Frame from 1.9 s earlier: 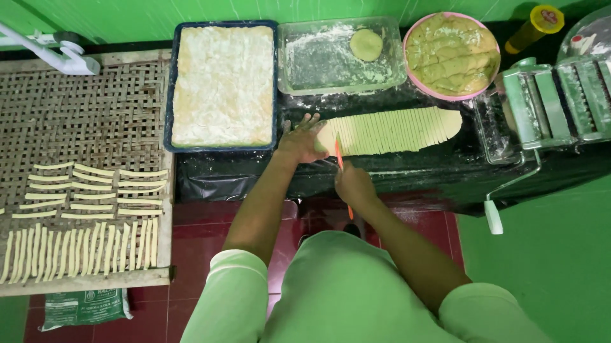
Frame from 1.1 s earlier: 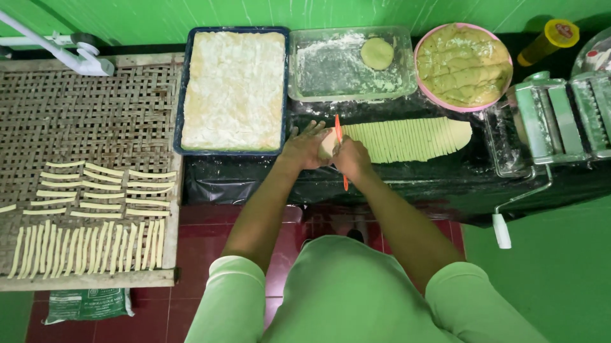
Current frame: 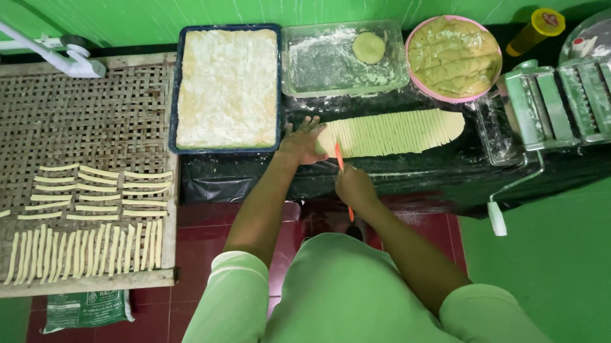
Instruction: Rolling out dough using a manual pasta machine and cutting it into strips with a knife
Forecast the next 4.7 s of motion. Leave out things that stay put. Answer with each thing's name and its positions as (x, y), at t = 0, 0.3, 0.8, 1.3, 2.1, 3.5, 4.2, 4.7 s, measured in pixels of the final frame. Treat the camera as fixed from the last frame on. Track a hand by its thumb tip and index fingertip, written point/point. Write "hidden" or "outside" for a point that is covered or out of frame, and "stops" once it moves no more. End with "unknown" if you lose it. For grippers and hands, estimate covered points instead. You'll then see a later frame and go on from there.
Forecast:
orange knife: (344, 177) (338, 152) (336, 147) (333, 146) (342, 180) (332, 156) (341, 181) (331, 144)
right hand: (341, 174)/(344, 177) (330, 151)/(337, 150) (330, 144)/(336, 142) (326, 149)/(333, 144) (339, 180)/(343, 183) (326, 157)/(333, 154) (339, 181)/(342, 179) (326, 143)/(331, 139)

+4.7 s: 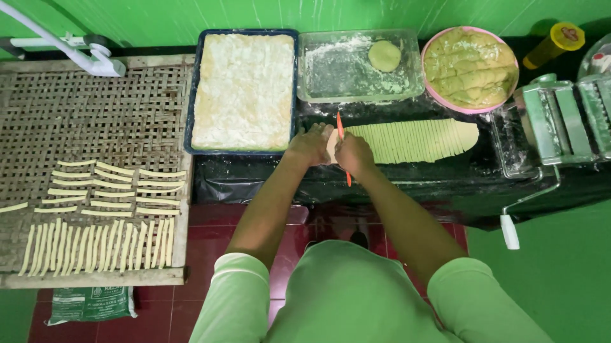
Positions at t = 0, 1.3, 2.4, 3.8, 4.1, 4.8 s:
orange knife: (344, 148) (351, 187) (339, 153) (339, 153) (338, 152) (344, 183)
right hand: (339, 147)/(344, 143) (350, 186)/(353, 191) (333, 151)/(339, 149) (333, 152)/(340, 148) (331, 153)/(338, 148) (341, 181)/(345, 184)

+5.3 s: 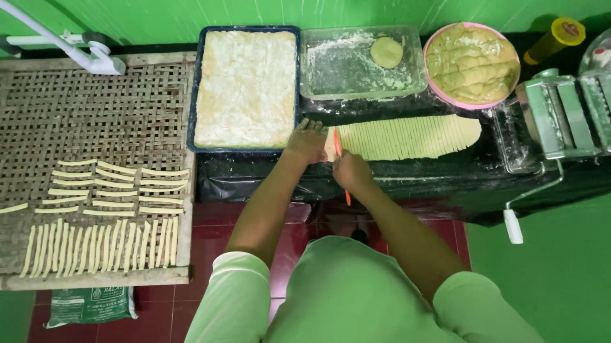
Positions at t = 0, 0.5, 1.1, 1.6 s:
orange knife: (341, 164) (335, 150) (336, 161) (343, 188)
right hand: (334, 162)/(341, 164) (331, 147)/(336, 147) (329, 160)/(336, 160) (338, 189)/(345, 191)

